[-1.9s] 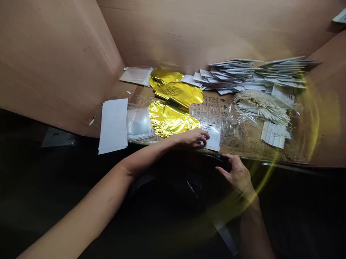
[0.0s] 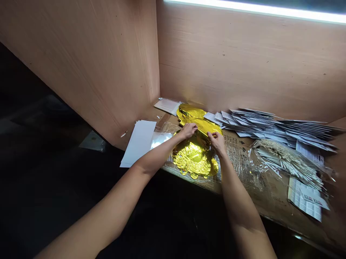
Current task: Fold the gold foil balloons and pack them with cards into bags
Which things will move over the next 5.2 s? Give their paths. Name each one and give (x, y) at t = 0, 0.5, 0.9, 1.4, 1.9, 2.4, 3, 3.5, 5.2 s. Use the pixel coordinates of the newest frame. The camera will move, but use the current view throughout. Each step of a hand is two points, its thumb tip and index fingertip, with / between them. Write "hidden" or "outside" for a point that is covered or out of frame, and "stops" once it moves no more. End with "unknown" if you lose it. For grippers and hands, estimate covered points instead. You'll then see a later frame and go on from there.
gold foil balloon: (197, 142) (206, 129) (219, 159) (215, 171) (218, 175) (212, 184) (214, 193) (214, 189) (199, 185)
white printed folding card: (138, 143) (138, 143) (138, 143) (138, 143) (138, 143) (138, 143) (138, 143) (138, 143) (128, 130)
left hand: (197, 128)/(197, 130) (212, 114)/(209, 115) (205, 174)/(207, 176) (209, 177)/(212, 172) (211, 178)/(209, 179) (215, 186)/(208, 187) (217, 192)/(214, 187) (214, 198)/(209, 178) (120, 138)/(118, 145)

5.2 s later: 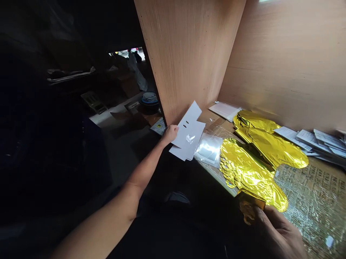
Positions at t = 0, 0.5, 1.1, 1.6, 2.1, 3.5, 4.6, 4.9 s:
gold foil balloon: (251, 205) (236, 195) hidden hidden hidden hidden hidden hidden
white printed folding card: (186, 124) (230, 168) (262, 234) (269, 204) (261, 193) (239, 216) (256, 225) (262, 221)
clear plastic bag: hidden hidden hidden hidden (219, 149) (210, 146) (265, 213) (267, 225)
left hand: (178, 128)/(176, 134) (216, 168)/(224, 179) (262, 209)/(254, 206) (275, 194)/(262, 182) (264, 183)/(257, 179) (208, 134)/(201, 135) (261, 195)/(254, 193) (271, 205)/(260, 199)
right hand: (255, 211)/(248, 204) (240, 185)/(240, 196) (279, 222)/(272, 221) outside outside (250, 212)/(238, 201) (268, 227)/(259, 229) (269, 224)/(259, 219)

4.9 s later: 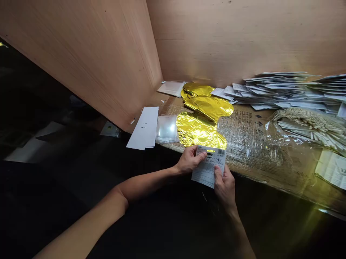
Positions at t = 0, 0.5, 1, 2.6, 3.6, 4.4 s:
white printed folding card: (209, 166) (215, 168) (238, 167) (239, 152) hidden hidden
clear plastic bag: (208, 168) (216, 170) (241, 169) (239, 152) hidden hidden
gold foil balloon: (200, 132) (200, 132) (200, 132) (200, 132) (200, 132) (200, 122)
left hand: (210, 152)/(207, 151) (222, 156)/(216, 151) (237, 180)/(232, 153) (228, 158)/(231, 160) (214, 168)/(221, 170) (205, 104)/(200, 109)
right hand: (215, 165)/(211, 164) (219, 180)/(218, 183) (239, 184)/(235, 186) (270, 182)/(270, 180) unknown

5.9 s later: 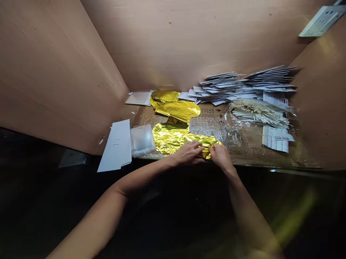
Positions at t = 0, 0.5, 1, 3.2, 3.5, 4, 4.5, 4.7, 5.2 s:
gold foil balloon: (201, 146) (204, 146) (198, 164) hidden (174, 165) (155, 158) hidden hidden hidden
white printed folding card: (116, 145) (116, 145) (116, 145) (120, 142) (111, 135) (158, 134) (189, 170) (190, 168) (192, 151)
left hand: (202, 156)/(203, 148) (199, 141)/(197, 144) (199, 163)/(199, 166) (114, 141)/(110, 146) (108, 137)/(103, 145) (140, 146)/(157, 147) (179, 164)/(179, 164) (184, 158)/(182, 157) (193, 146)/(187, 138)
right hand: (211, 146)/(211, 150) (210, 148)/(216, 150) (203, 168)/(204, 168) unknown

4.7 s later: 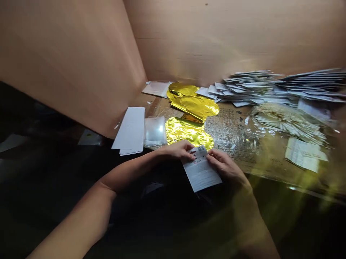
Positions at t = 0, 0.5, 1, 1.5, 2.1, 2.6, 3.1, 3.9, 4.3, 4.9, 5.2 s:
white printed folding card: (201, 169) (212, 150) (202, 148) (195, 147) (190, 158) (190, 164) (204, 148) (202, 174) (200, 170) (202, 171) (202, 172)
clear plastic bag: hidden (154, 131) (154, 131) (154, 131) (154, 131) (151, 131) (190, 155) (195, 161) (196, 161) (197, 166) (197, 166)
left hand: (198, 159)/(195, 156) (208, 147)/(201, 138) (201, 146)/(193, 138) (193, 138)/(187, 131) (156, 130)/(145, 124) (150, 127)/(145, 123) (194, 154)/(187, 156) (195, 146)/(198, 149) (197, 148)/(198, 149) (193, 170)/(201, 155) (192, 169)/(201, 152)
right hand: (207, 153)/(206, 156) (223, 141)/(221, 148) unknown

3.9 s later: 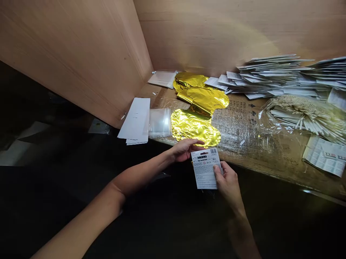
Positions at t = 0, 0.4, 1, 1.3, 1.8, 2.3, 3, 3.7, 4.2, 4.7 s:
white printed folding card: (206, 168) (205, 165) (206, 166) (207, 167) (206, 166) (209, 163) (225, 154) (231, 147) (232, 138) (231, 148)
clear plastic bag: (200, 155) (200, 155) (202, 160) (202, 160) (202, 162) (208, 164) (224, 155) (231, 149) (232, 139) (231, 149)
left hand: (201, 140)/(204, 144) (203, 142)/(204, 143) (197, 164)/(207, 149) (196, 163)/(207, 146) (198, 160)/(205, 148) (211, 150)/(213, 152) (228, 161)/(226, 157) (230, 162)/(234, 154) (227, 148)/(230, 149) (221, 157)/(222, 158)
right hand: (214, 164)/(213, 169) (212, 161)/(212, 166) (212, 158)/(215, 152) (212, 159)/(214, 152) (212, 161)/(214, 155) (214, 158)/(221, 151) (221, 167)/(217, 168) (230, 165)/(228, 170) (227, 160)/(220, 159) (252, 185)/(256, 181)

